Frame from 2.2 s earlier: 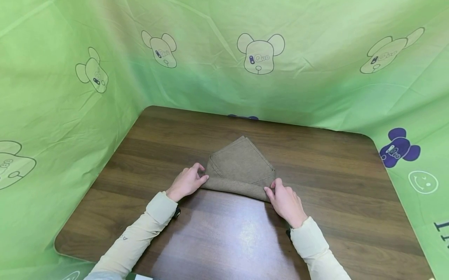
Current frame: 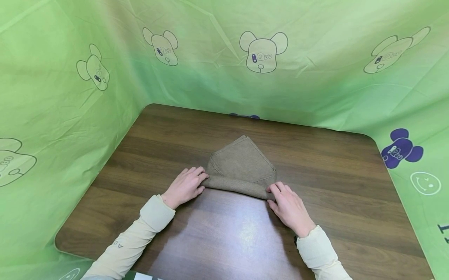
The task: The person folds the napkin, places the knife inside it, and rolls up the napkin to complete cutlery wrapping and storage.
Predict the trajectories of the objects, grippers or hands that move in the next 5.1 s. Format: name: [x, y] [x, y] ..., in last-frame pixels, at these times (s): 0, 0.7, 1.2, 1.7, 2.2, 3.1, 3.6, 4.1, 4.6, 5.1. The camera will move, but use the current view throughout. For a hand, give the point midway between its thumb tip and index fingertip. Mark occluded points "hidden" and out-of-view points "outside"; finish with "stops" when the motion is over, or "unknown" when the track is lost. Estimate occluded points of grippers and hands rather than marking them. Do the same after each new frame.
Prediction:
left hand: [210, 183] [210, 180] [210, 176] [210, 172] [210, 170] [210, 171] [209, 175] [211, 181] stops
right hand: [274, 198] [275, 194] [276, 191] [276, 187] [276, 183] [278, 183] [278, 186] [273, 190] [273, 195] [274, 194]

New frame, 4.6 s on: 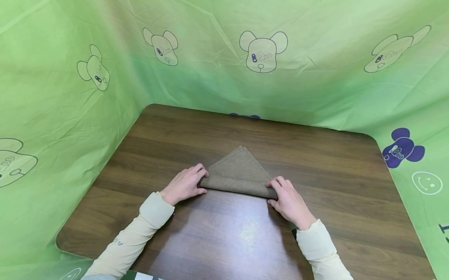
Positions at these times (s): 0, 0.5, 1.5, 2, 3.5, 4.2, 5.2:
left hand: [211, 185] [209, 183] [210, 179] [210, 175] [209, 175] [208, 176] [210, 184]
right hand: [273, 195] [274, 194] [275, 190] [274, 186] [276, 183] [278, 182] [273, 192]

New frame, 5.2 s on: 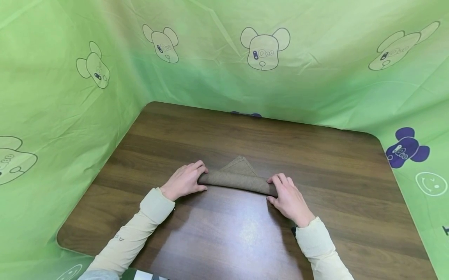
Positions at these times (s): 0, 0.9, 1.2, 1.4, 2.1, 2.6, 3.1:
left hand: [210, 182] [209, 175] [209, 171] [210, 168] [212, 159] [215, 158] [216, 159]
right hand: [274, 192] [276, 186] [276, 182] [278, 179] [281, 172] stops

